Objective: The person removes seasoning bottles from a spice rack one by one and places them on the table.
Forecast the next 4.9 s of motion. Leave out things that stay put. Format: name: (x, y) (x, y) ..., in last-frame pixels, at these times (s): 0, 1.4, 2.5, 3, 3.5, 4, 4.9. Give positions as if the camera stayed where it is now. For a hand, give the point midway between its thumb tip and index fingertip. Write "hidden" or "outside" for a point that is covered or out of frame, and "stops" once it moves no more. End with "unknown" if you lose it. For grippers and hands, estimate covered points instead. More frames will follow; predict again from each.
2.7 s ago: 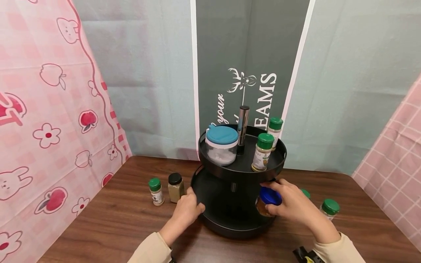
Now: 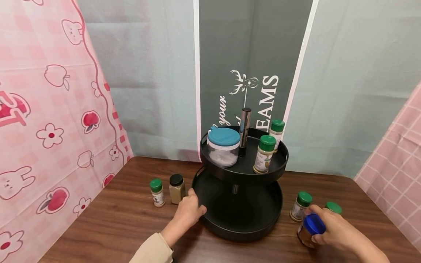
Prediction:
green-capped seasoning bottle: (264, 155) (264, 155) (264, 155) (264, 155) (263, 155) (267, 149) (278, 144)
right hand: (315, 230) (309, 201) (282, 146) (267, 146) (266, 146) (271, 139) (283, 133)

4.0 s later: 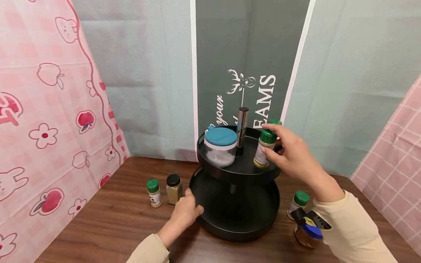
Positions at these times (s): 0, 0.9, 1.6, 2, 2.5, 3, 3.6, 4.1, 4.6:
green-capped seasoning bottle: (264, 148) (275, 144) (297, 151) (310, 158) (322, 176) (336, 192) (347, 210) (349, 222) (350, 230)
right hand: (268, 139) (280, 133) (300, 140) (315, 150) (328, 169) (339, 187) (350, 208) (354, 218) (357, 226)

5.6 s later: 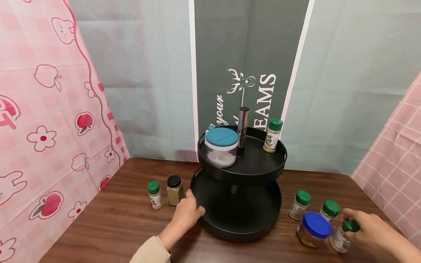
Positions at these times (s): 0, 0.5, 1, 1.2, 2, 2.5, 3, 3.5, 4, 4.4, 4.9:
right hand: (349, 231) (348, 231) (352, 228) (349, 220) (328, 202) (306, 183) (291, 172) (271, 161) (256, 152) (247, 145) (232, 135)

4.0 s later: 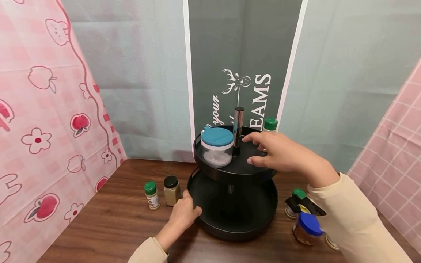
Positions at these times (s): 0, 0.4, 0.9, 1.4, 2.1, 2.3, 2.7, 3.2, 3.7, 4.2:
right hand: (250, 151) (242, 145) (227, 135) (216, 136) (206, 142) (206, 144) (205, 146) (209, 147) (214, 137) (215, 139)

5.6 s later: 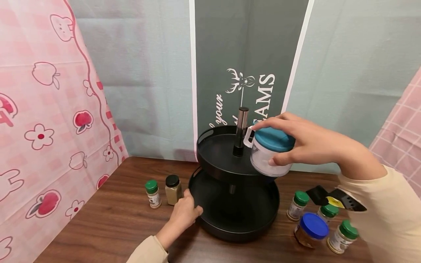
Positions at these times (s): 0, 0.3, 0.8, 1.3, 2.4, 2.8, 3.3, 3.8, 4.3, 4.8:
clear container with teal lid: (272, 151) (283, 152) (300, 154) (319, 157) (337, 175) (342, 181) (349, 190) (350, 201) (349, 209) (348, 213)
right hand: (265, 146) (277, 148) (297, 149) (315, 152) (334, 172) (339, 177) (347, 185) (349, 198) (349, 204) (348, 205)

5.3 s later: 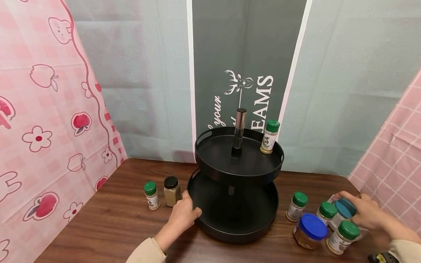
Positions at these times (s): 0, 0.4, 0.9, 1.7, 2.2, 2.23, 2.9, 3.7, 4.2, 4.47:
right hand: (350, 208) (353, 210) (349, 212) (340, 197) (317, 182) (316, 180) (292, 170) (279, 175) (278, 176) (275, 178)

